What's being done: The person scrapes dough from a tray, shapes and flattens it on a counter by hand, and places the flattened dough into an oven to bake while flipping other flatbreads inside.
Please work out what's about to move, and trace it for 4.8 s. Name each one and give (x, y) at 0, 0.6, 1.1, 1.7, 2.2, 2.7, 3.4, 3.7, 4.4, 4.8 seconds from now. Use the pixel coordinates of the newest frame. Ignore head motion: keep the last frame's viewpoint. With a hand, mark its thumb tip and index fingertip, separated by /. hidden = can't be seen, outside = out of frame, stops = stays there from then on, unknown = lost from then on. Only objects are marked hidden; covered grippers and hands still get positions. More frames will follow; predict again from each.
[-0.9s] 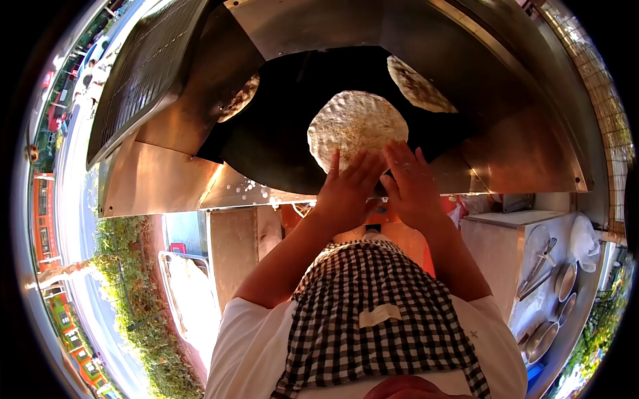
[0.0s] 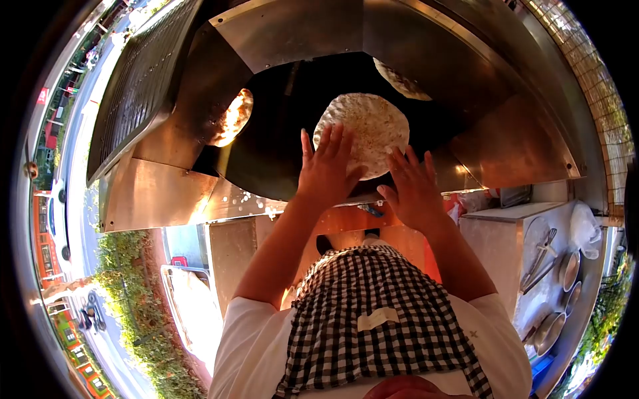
pale round flatbread: (361, 136) (391, 124) (391, 124) (391, 124) (411, 111) (420, 111) (407, 88) stops
browned round flatbread: (230, 118) (230, 118) (230, 118) (230, 118) (230, 118) (230, 118) (230, 118) (230, 118) (230, 118) (262, 153)
left hand: (361, 168)/(347, 129) (350, 150)/(337, 114) (353, 155)/(341, 117) (372, 122)/(360, 89) (436, 143)/(436, 112) (434, 156)/(440, 125) (402, 153)/(393, 119) (383, 158)/(374, 126) (270, 177)/(249, 161) (282, 140)/(258, 126)
right hand: (383, 186)/(392, 156) (391, 185)/(404, 154) (393, 182)/(404, 152) (416, 179)/(427, 153) (438, 186)/(445, 164) (448, 187)/(453, 169) (450, 138)/(429, 134) (429, 113)/(412, 114) (382, 154)/(365, 157) (408, 178)/(392, 179)

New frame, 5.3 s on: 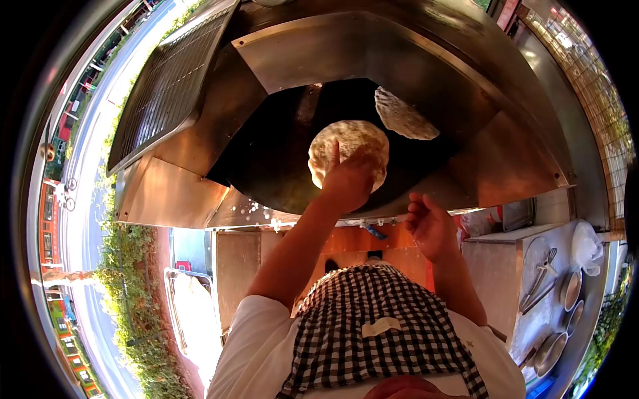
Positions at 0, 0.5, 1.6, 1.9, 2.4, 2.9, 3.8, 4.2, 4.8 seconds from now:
browned round flatbread: (348, 156) (364, 153) (398, 147) (406, 144) stops
left hand: (368, 179)/(375, 163) (369, 169)/(369, 146) (390, 158)/(387, 136) (370, 176)/(366, 154) (311, 222)/(300, 204) (263, 283)/(251, 271) (270, 310)/(258, 300) (305, 307)/(290, 294) (339, 298)/(327, 284)
right hand: (428, 196)/(416, 197) (439, 191)/(426, 193) (449, 188)/(437, 189) (447, 187)/(434, 190) (425, 193)/(411, 193) (373, 229)/(363, 224) (385, 264)/(376, 260) (430, 258)/(420, 254) (465, 255)/(455, 253)

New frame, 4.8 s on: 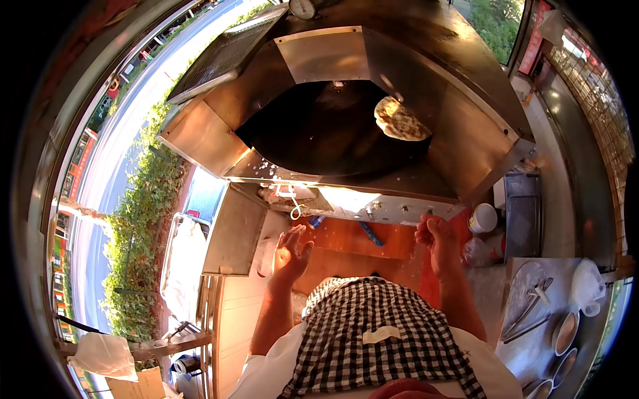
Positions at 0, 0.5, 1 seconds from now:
left hand: (310, 243)/(303, 227) (292, 270)/(287, 266) (278, 305)/(278, 305)
right hand: (432, 221)/(423, 219) (417, 229)/(409, 226) (384, 251)/(378, 249)

